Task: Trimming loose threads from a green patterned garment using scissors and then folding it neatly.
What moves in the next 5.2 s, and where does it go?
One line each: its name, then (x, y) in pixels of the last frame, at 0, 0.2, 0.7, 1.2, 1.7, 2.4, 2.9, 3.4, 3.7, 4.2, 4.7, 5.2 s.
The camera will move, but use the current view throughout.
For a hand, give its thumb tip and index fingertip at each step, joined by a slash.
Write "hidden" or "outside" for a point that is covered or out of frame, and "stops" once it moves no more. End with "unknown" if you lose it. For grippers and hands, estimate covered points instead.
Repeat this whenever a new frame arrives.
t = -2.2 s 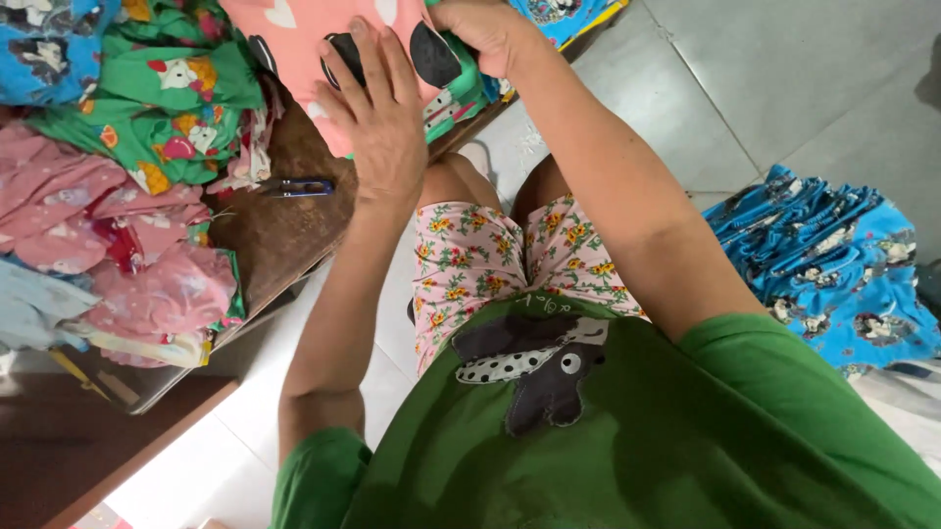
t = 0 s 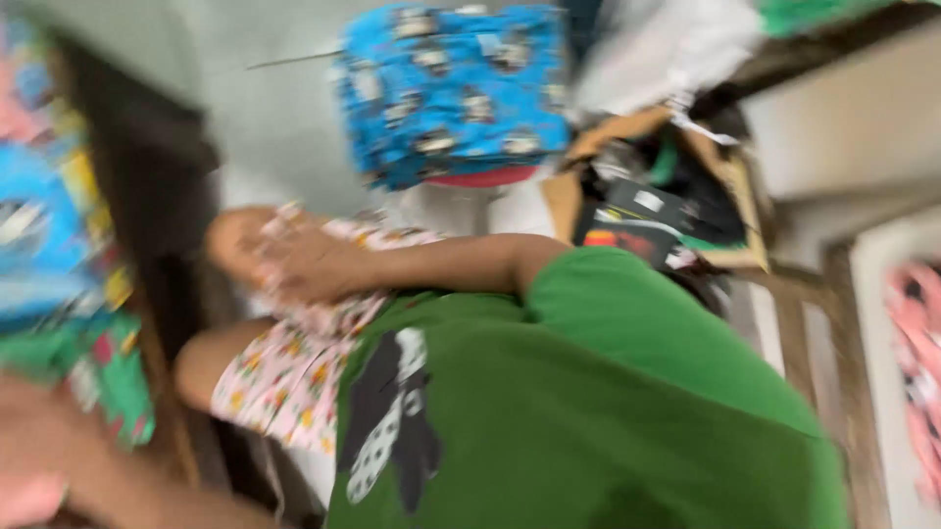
green patterned garment: (19, 32) (19, 32) (19, 32) (15, 81) (14, 104) (188, 237) (329, 345) (311, 470) (360, 443) (341, 417) (291, 378) (228, 347)
left hand: (44, 376)/(21, 392) (177, 209)/(155, 170) (194, 103)/(182, 82) outside outside unknown
right hand: (277, 299)/(263, 279) (405, 237)/(399, 224) (431, 215)/(456, 171) (423, 197)/(448, 151) (443, 206)/(467, 159) (337, 287)/(322, 247) (425, 246)/(423, 221) (388, 388)/(385, 351) (486, 328)/(484, 294) (505, 345)/(486, 283) (359, 356)/(349, 339) (321, 321)/(327, 322)

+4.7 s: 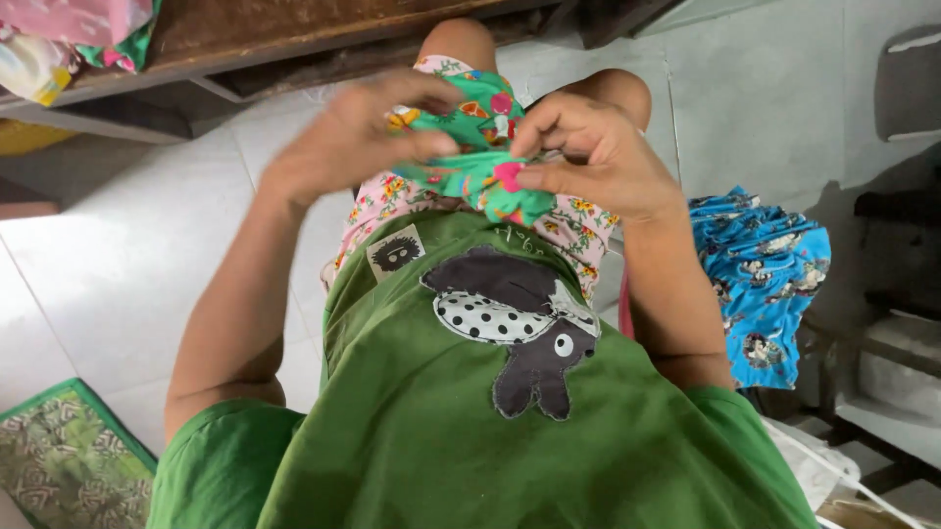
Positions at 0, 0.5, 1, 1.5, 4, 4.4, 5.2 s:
green patterned garment: (468, 147) (380, 82) (373, 84) (399, 92) (346, 92) (393, 73) (325, 117)
blue-handled thread snips: hidden hidden hidden hidden hidden (501, 183) (425, 93)
left hand: (450, 151)/(458, 113) (353, 105)/(368, 115) (385, 139)/(397, 127) (375, 121)/(370, 106) (350, 127)/(355, 133) (390, 122)/(397, 123) (313, 147)/(323, 146)
right hand: (519, 174)/(517, 151) (453, 129)/(452, 135) (486, 76)/(481, 89) (425, 155)/(427, 154) unknown

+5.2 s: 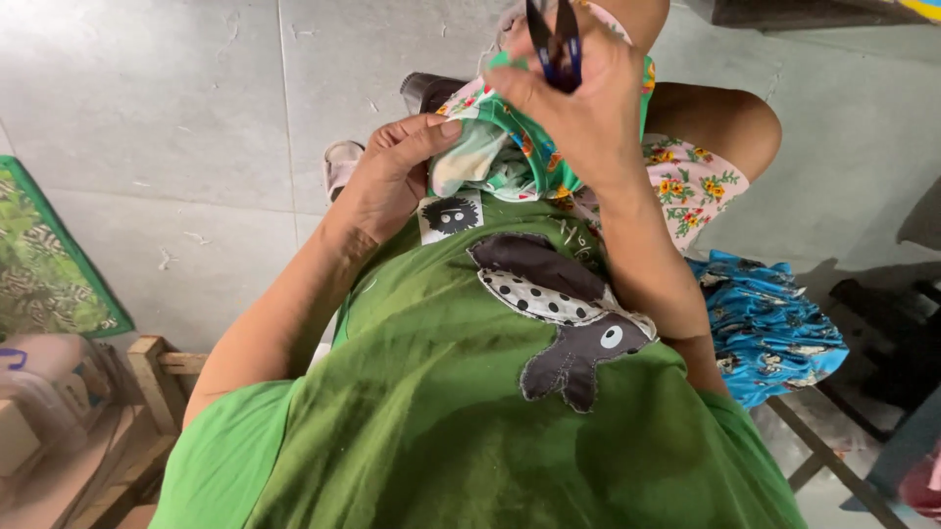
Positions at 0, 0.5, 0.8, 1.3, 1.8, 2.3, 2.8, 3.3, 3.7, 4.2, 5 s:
green patterned garment: (515, 140) (513, 110) (508, 122) (534, 103) (578, 97) (587, 102) (583, 104) (582, 109) (593, 125) (602, 127) (605, 113)
blue-handled thread snips: (557, 47) (571, 119) (604, 81) (633, 129) (776, 97) (757, 125) (727, 139) (625, 178) (663, 142) (722, 141) (703, 113)
left hand: (454, 130)/(464, 130) (458, 114)/(466, 115) (457, 115)/(466, 127) (452, 103)/(465, 79) (460, 102)/(464, 90) (477, 119)/(475, 99) (494, 121)/(497, 122) (528, 91)/(552, 84) (616, 195)/(636, 110) (579, 95)/(612, 89) (579, 147)/(585, 120)
right hand: (492, 64)/(514, 65) (515, 130)/(525, 139) (523, 101)/(544, 63) (592, 98)/(597, 93) (706, 103)/(720, 111) (697, 125)/(714, 133) (671, 140)/(680, 142) (578, 174)/(579, 163) (619, 163)/(624, 173) (668, 154)/(674, 152) (648, 133)/(651, 132)

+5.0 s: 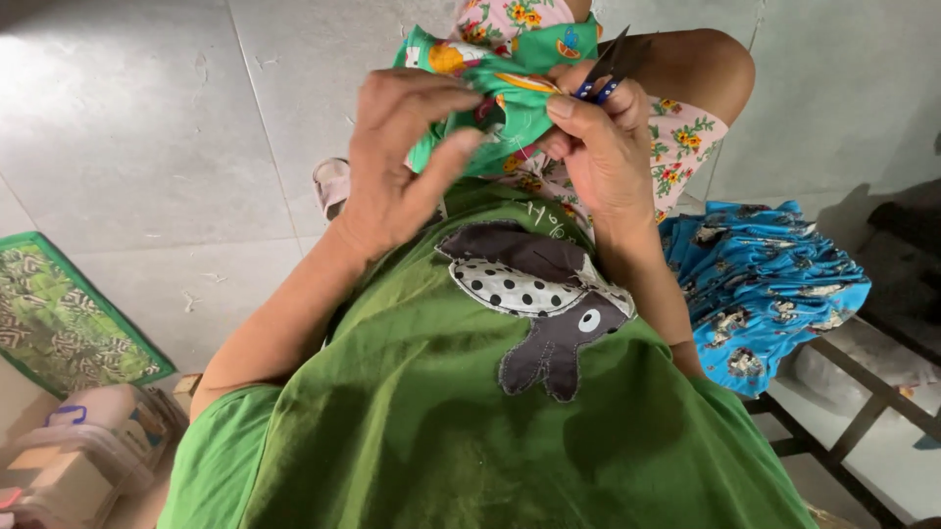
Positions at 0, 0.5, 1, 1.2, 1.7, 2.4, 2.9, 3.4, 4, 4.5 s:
green patterned garment: (497, 96) (437, 80) (389, 115) (385, 120) (388, 74) (412, 78) (423, 71) (420, 70) (443, 70) (441, 67)
blue-handled thread snips: (604, 73) (489, 135) (432, 10) outside (408, 117) (446, 101) (455, 127) (472, 105) (453, 135) (480, 132)
left hand: (466, 138)/(474, 108) (435, 161)/(435, 131) (356, 147)/(358, 128) (343, 147)/(348, 129) (370, 145)/(384, 136) (383, 135)/(389, 120) (410, 147)/(411, 132) (397, 135)/(399, 135) (410, 118)/(409, 114) (411, 134)/(410, 130)
right hand: (555, 106)/(557, 105) (424, 151)/(430, 106) (374, 37)/(387, 58) (307, 22)/(370, 9) (376, 130)/(381, 112) (434, 111)/(434, 113) (411, 125)/(414, 116) (424, 120)/(437, 108) (438, 151)/(453, 152) (430, 136)/(441, 104)

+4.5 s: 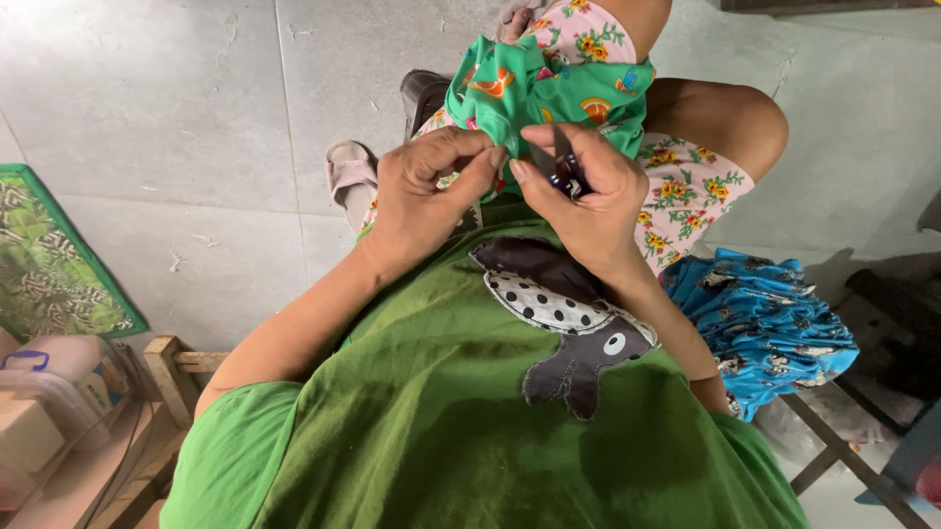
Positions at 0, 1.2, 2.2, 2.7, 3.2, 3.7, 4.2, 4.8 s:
green patterned garment: (541, 100) (559, 101) (555, 100) (549, 101) (550, 100) (558, 101) (570, 105) (576, 104)
blue-handled thread snips: (562, 166) (561, 170) (563, 172) (575, 173) (583, 159) (587, 161) (567, 172) (566, 168)
left hand: (496, 158)/(496, 154) (522, 153)/(525, 144) (514, 156)/(516, 149) (519, 167)/(524, 153) (524, 150)/(516, 155) (523, 145)/(513, 143) (538, 148)/(528, 141) (540, 149)/(532, 141)
right hand: (511, 161)/(530, 133) (538, 178)/(545, 176) (511, 183)/(551, 155) (525, 163)/(541, 138) (536, 146)/(537, 151) (573, 171)/(563, 152) (554, 188)/(559, 184) (556, 181)/(562, 180)

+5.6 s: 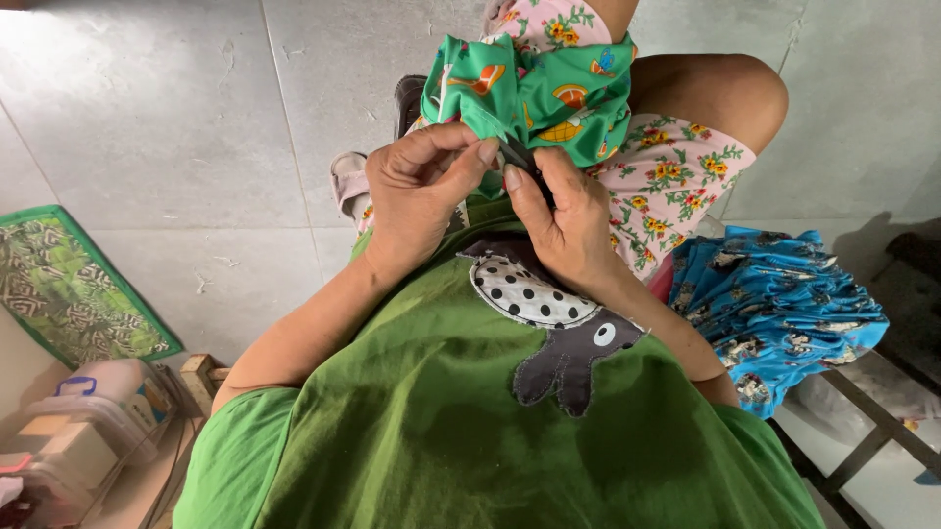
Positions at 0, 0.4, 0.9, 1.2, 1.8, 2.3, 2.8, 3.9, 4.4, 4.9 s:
green patterned garment: (526, 96) (526, 96) (521, 95) (510, 96) (481, 107) (485, 104) (497, 103) (516, 101) stops
blue-handled thread snips: (525, 162) (525, 162) (543, 172) (520, 176) (550, 128) (570, 170) (584, 140) (535, 172) (533, 167) (562, 185)
left hand: (494, 149)/(486, 137) (490, 149)/(481, 137) (485, 150)/(478, 140) (461, 149)/(456, 136) (457, 157)/(475, 136) (465, 164)/(487, 170) (470, 164)/(486, 166) (468, 155)/(482, 148) (472, 151)/(482, 147) (468, 141)/(478, 144)
right hand: (514, 177)/(522, 178) (513, 175)/(521, 182) (512, 177)/(531, 164) (487, 165)/(502, 161) (514, 154)/(510, 166) (508, 166)/(525, 143) (521, 143)/(531, 144) (510, 180)/(526, 190) (510, 173)/(525, 187) (510, 186)/(532, 163)

